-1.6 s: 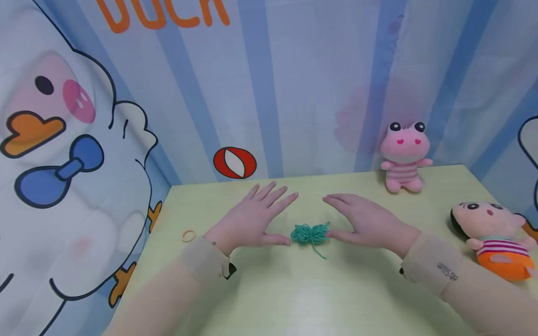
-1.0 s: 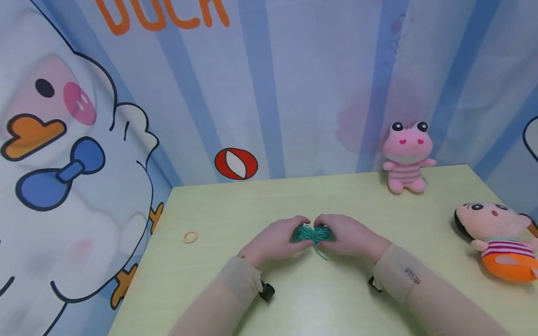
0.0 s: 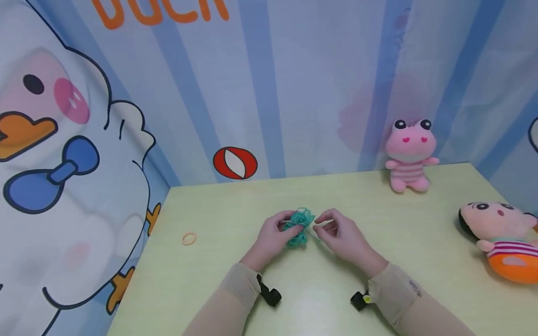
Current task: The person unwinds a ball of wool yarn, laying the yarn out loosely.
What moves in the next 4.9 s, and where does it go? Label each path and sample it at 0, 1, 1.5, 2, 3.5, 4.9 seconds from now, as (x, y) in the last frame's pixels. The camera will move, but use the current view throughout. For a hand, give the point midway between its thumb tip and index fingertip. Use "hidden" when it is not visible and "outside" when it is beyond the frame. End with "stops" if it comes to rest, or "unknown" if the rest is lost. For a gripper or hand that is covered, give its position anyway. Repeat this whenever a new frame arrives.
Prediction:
teal ball of wool yarn: (298, 227) (290, 227) (285, 224) (281, 223) (276, 220) (290, 226)
left hand: (300, 216) (295, 213) (292, 211) (287, 209) (285, 207) (295, 211)
right hand: (310, 221) (309, 224) (315, 218) (325, 214) (350, 206) (304, 227)

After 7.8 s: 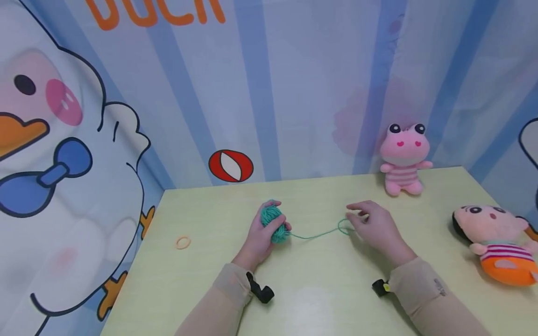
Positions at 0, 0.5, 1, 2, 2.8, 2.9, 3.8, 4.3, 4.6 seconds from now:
right hand: (339, 209) (295, 231) (310, 220) (352, 203) (363, 210) (362, 211) (292, 230) (290, 233) (292, 235)

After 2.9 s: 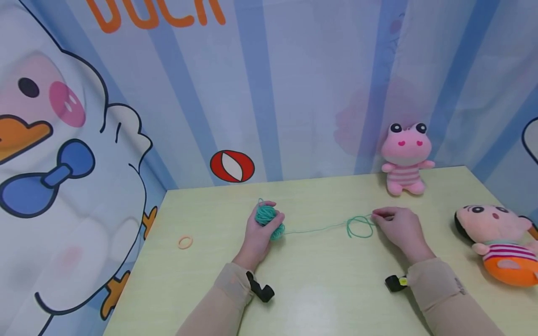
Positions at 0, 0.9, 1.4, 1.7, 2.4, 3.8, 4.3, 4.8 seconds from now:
right hand: (364, 211) (293, 230) (291, 233) (293, 235) (330, 208) (365, 206) (305, 224) (294, 228)

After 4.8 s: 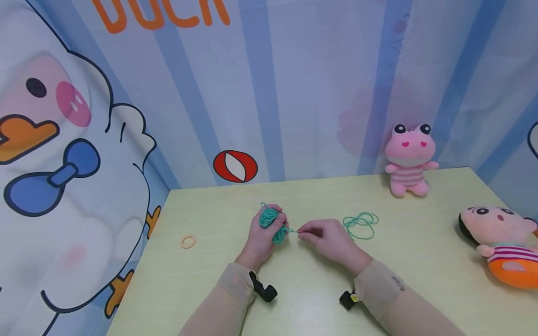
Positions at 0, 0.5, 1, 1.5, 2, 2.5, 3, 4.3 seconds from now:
right hand: (296, 229) (330, 210) (360, 204) (369, 206) (364, 206) (305, 221) (297, 224) (364, 202)

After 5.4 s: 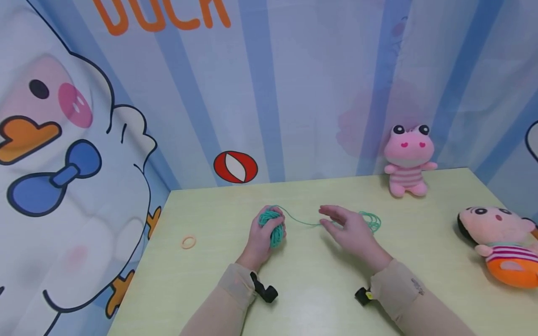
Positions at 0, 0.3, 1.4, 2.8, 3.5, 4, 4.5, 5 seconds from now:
right hand: (317, 210) (296, 211) (336, 202) (366, 209) (295, 214) (301, 213) (335, 205) (361, 202)

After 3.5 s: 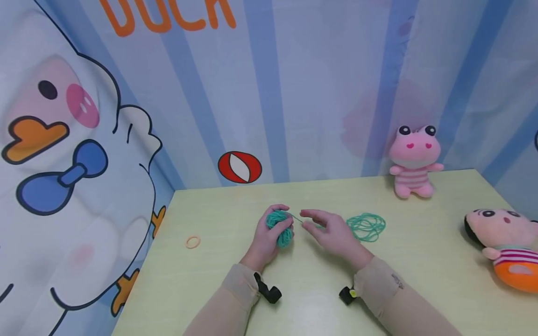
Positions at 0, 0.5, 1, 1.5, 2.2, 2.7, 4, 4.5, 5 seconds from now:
right hand: (299, 214) (305, 213) (340, 206) (366, 203) (376, 211) (357, 211) (308, 215) (337, 206) (364, 203)

